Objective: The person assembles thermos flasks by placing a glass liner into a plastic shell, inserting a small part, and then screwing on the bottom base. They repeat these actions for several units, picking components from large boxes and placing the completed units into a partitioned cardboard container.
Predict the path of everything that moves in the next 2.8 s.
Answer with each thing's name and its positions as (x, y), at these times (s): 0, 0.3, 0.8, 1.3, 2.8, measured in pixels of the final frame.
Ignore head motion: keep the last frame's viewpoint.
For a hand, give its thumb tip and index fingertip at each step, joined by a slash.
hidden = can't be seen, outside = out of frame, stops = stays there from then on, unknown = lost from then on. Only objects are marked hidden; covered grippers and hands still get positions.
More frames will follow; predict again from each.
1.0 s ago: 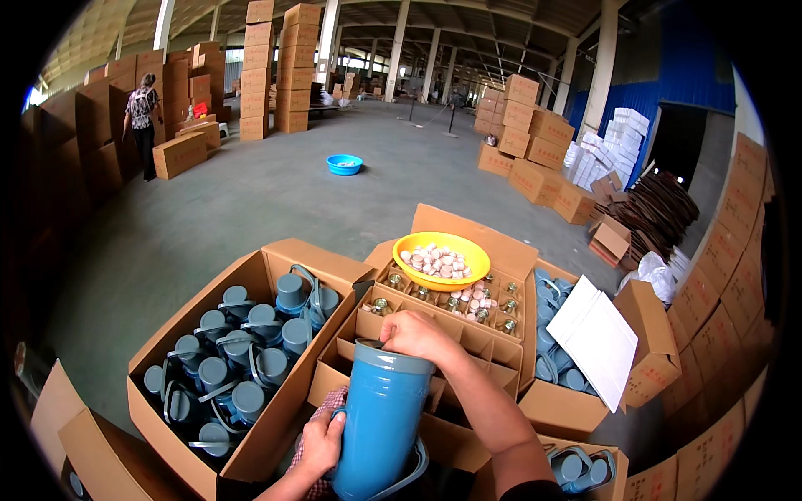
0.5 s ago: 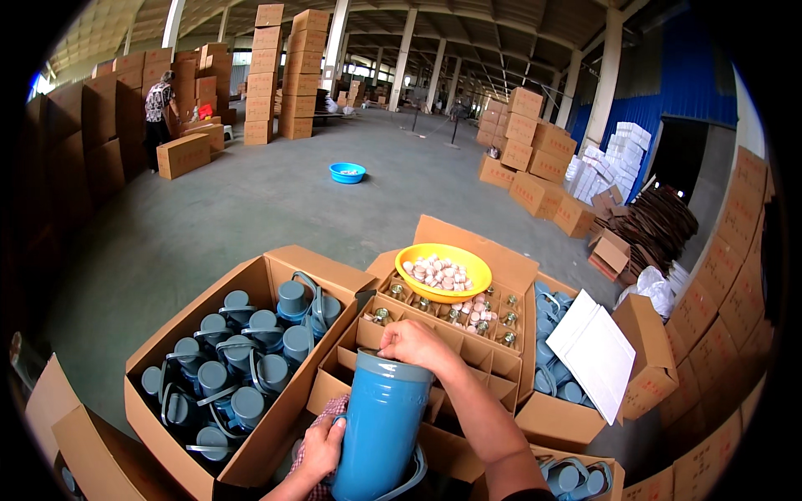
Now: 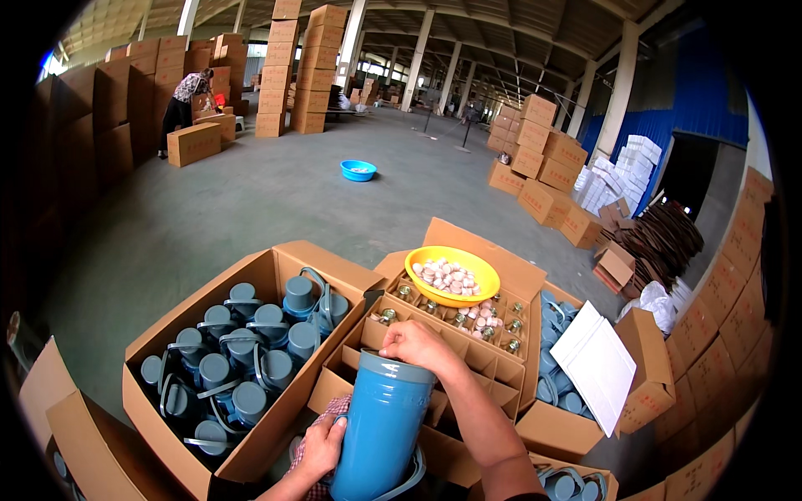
blue thermos flask with grey base: (383, 426) (383, 426) (385, 425) (383, 425) (338, 403)
left hand: (342, 421)/(342, 424) (342, 420)/(342, 423) (343, 420)/(342, 425) (341, 419)/(342, 422) (296, 406)/(313, 412)
right hand: (383, 352)/(389, 348) (382, 351)/(388, 347) (380, 349)/(388, 349) (376, 345)/(385, 346) (379, 444)/(375, 424)

